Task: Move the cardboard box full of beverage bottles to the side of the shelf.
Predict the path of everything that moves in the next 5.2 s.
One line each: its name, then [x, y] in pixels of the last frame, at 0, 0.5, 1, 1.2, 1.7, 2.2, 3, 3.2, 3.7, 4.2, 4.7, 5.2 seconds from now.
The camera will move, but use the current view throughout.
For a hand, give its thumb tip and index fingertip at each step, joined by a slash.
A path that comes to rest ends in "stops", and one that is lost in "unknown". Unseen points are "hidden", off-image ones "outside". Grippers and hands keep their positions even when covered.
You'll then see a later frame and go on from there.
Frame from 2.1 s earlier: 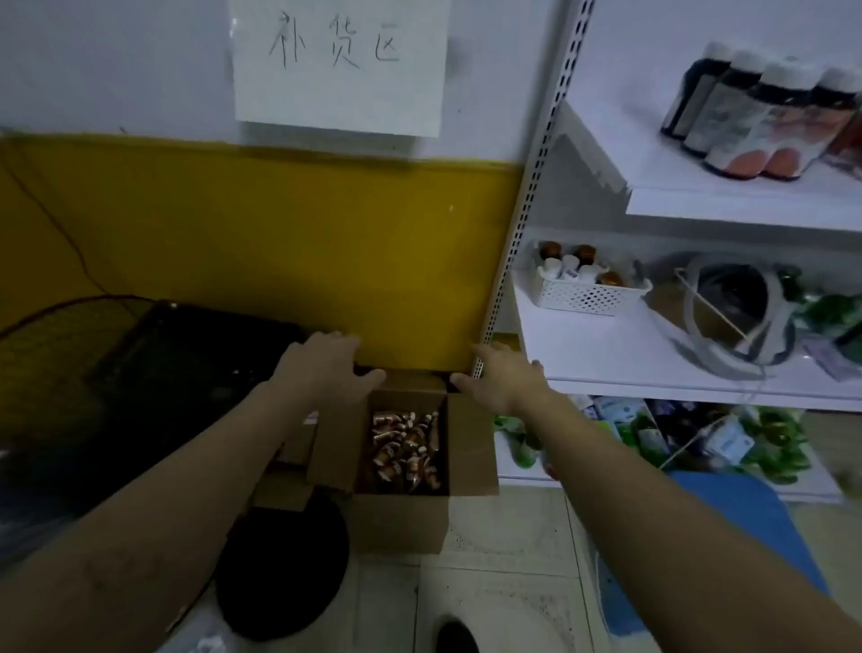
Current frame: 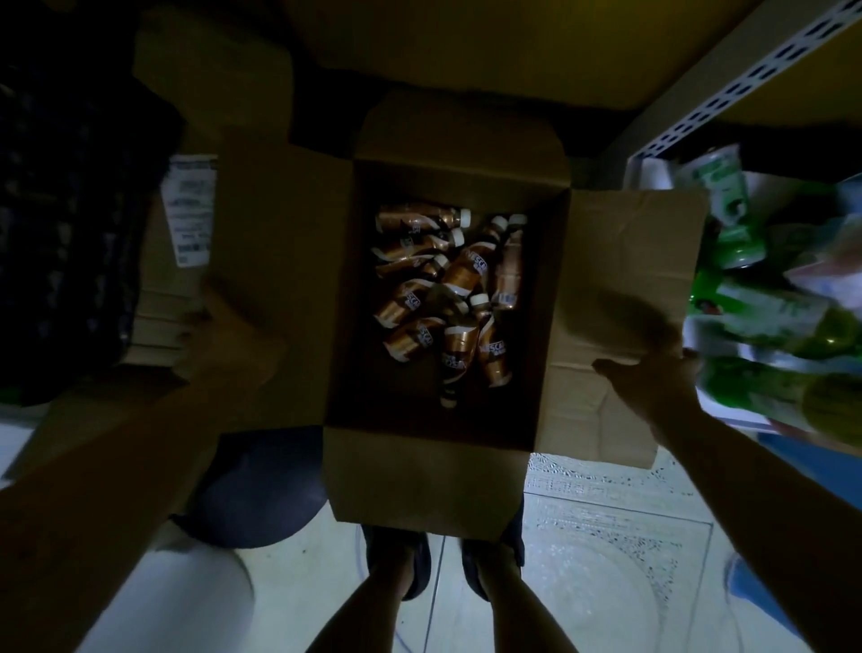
open cardboard box: hidden [449, 325] [444, 326] [449, 346] [459, 502] hidden hidden hidden hidden hidden hidden hidden

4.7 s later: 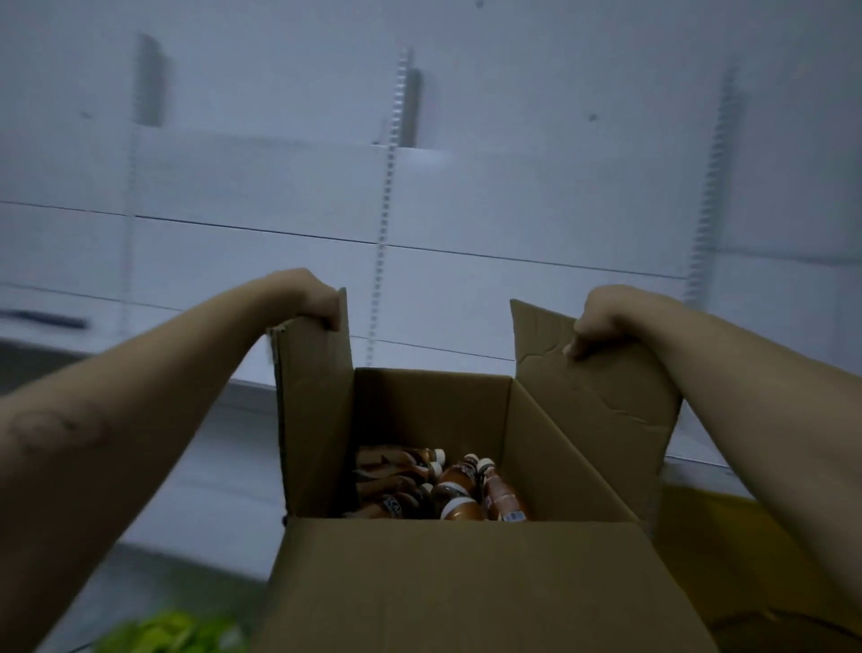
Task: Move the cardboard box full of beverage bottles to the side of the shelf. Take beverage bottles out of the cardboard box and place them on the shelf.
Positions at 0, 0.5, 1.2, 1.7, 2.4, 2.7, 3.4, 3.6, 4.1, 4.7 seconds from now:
open cardboard box: [451, 491] [253, 627] outside outside outside outside outside outside outside outside
left hand: [340, 325]/[314, 310] [65, 471]/[25, 478] outside outside [124, 615]/[112, 618] [170, 600]/[165, 599] [188, 641]/[188, 637] outside/[194, 648] outside outside
right hand: [566, 356]/[596, 336] [358, 451]/[386, 434] [182, 578]/[208, 565] [207, 623]/[219, 631] outside outside outside outside outside outside

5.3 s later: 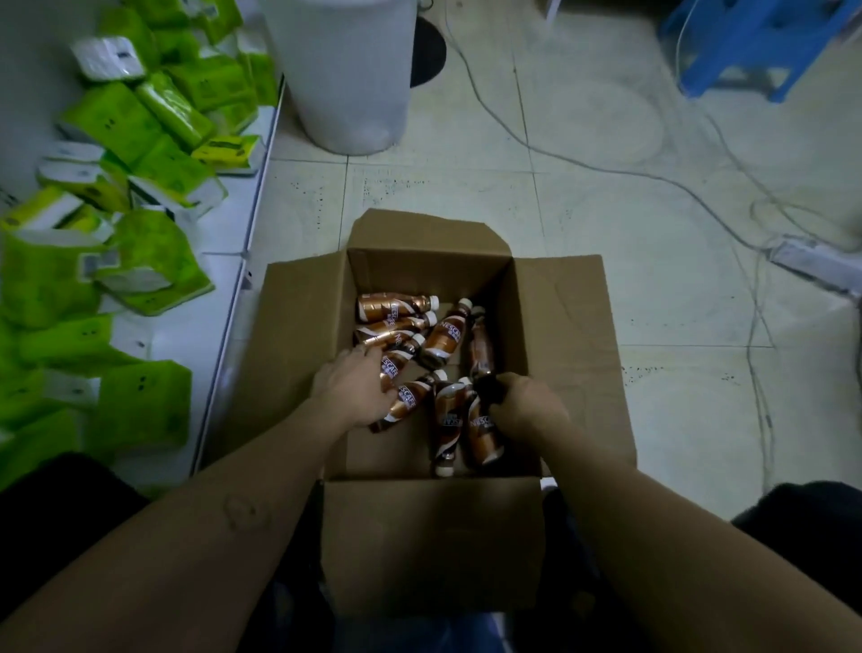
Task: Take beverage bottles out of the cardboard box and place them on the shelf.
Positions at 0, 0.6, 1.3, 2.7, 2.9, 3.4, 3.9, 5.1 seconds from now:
brown Nescafe bottle: [404, 401] [411, 402] [391, 293] hidden hidden hidden hidden hidden
brown Nescafe bottle: [481, 428] [482, 436] [474, 296] hidden hidden hidden hidden hidden
left hand: [399, 389]/[380, 352] [408, 423]/[389, 389] [405, 340]/[373, 309] unknown
right hand: [491, 407]/[491, 379] [466, 438]/[479, 418] [452, 333]/[480, 301] unknown

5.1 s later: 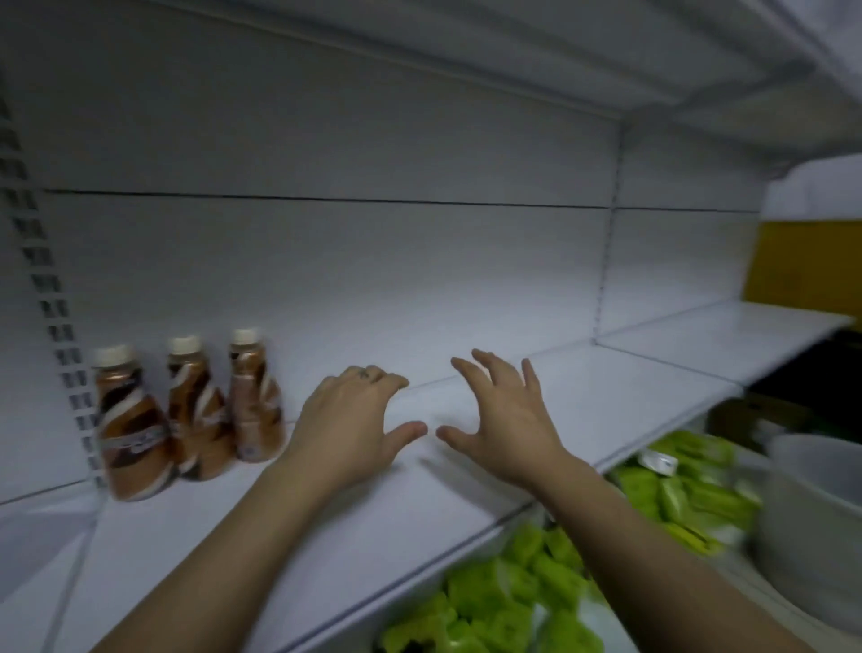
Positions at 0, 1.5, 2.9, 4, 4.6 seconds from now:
brown Nescafe bottle: hidden outside outside [843, 421] [605, 329]
brown Nescafe bottle: hidden outside outside outside [660, 344]
left hand: [430, 418]/[411, 374] outside outside outside/[805, 411] [632, 373]/[588, 331]
right hand: [434, 422]/[455, 350] outside outside outside [641, 365]/[645, 343]

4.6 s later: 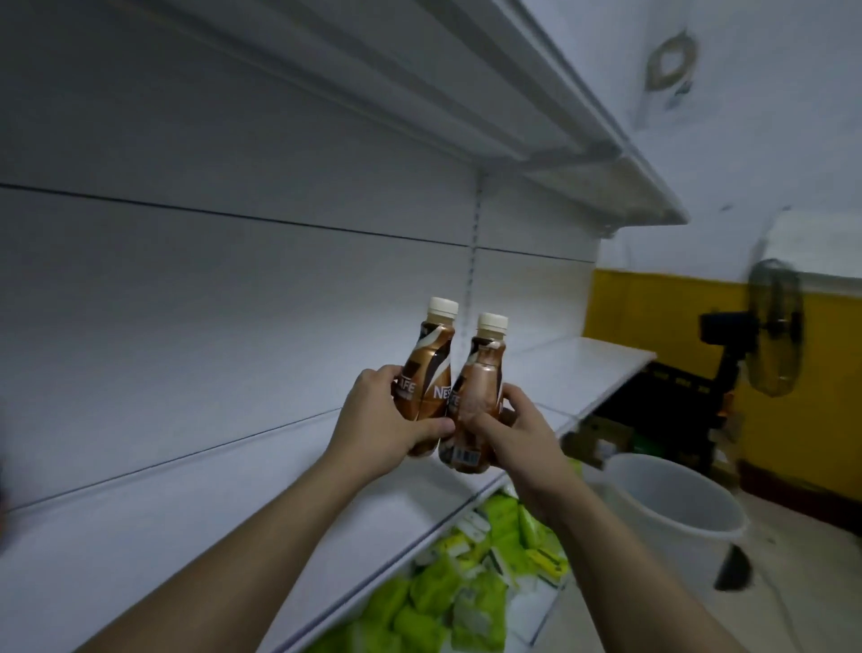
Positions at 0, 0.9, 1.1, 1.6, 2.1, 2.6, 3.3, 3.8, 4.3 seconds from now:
brown Nescafe bottle: [426, 378] [54, 449] [51, 448] [33, 450] [6, 433] outside [11, 479] hidden hidden
brown Nescafe bottle: [475, 396] [139, 440] [134, 433] [125, 434] [93, 429] [85, 431] [105, 455] hidden hidden
left hand: [455, 423]/[417, 375] [134, 500]/[70, 457] [87, 492]/[42, 455] [89, 481]/[29, 459] [72, 466]/[17, 434] [69, 492]/[55, 496] [417, 564]/[403, 510] outside/[656, 599] outside
right hand: [463, 414]/[470, 390] [131, 506]/[147, 441] [126, 488]/[148, 433] [120, 480]/[172, 434] [111, 500]/[124, 447] [87, 512]/[141, 418] [428, 564]/[456, 477] outside/[704, 644] outside

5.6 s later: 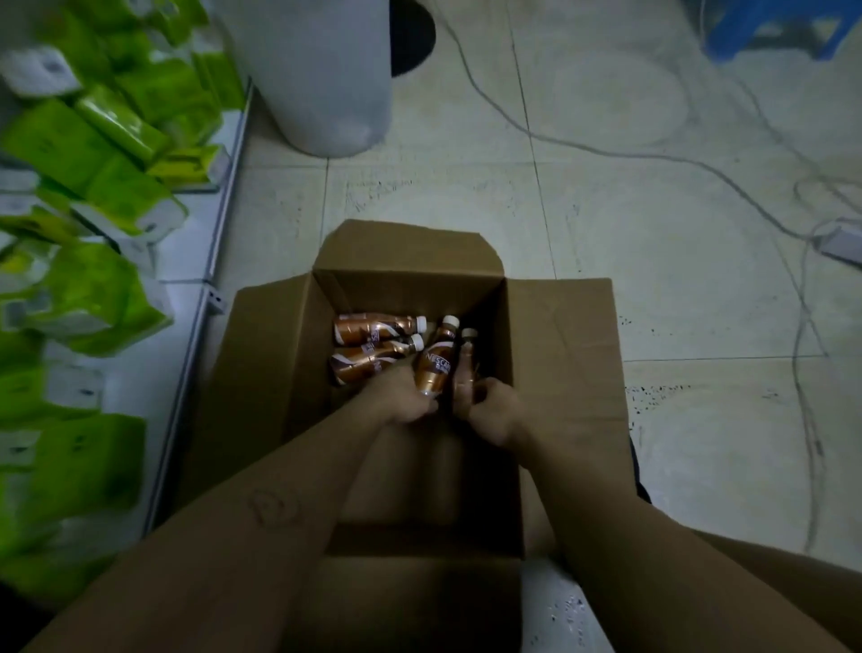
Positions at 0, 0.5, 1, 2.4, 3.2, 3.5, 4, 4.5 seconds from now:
brown Nescafe bottle: [435, 361] [438, 366] [421, 401] hidden hidden hidden hidden hidden
left hand: [437, 410]/[430, 369] [433, 394]/[416, 378] [435, 430]/[418, 414] unknown
right hand: [454, 403]/[467, 391] [447, 399]/[473, 359] [443, 417]/[460, 406] unknown

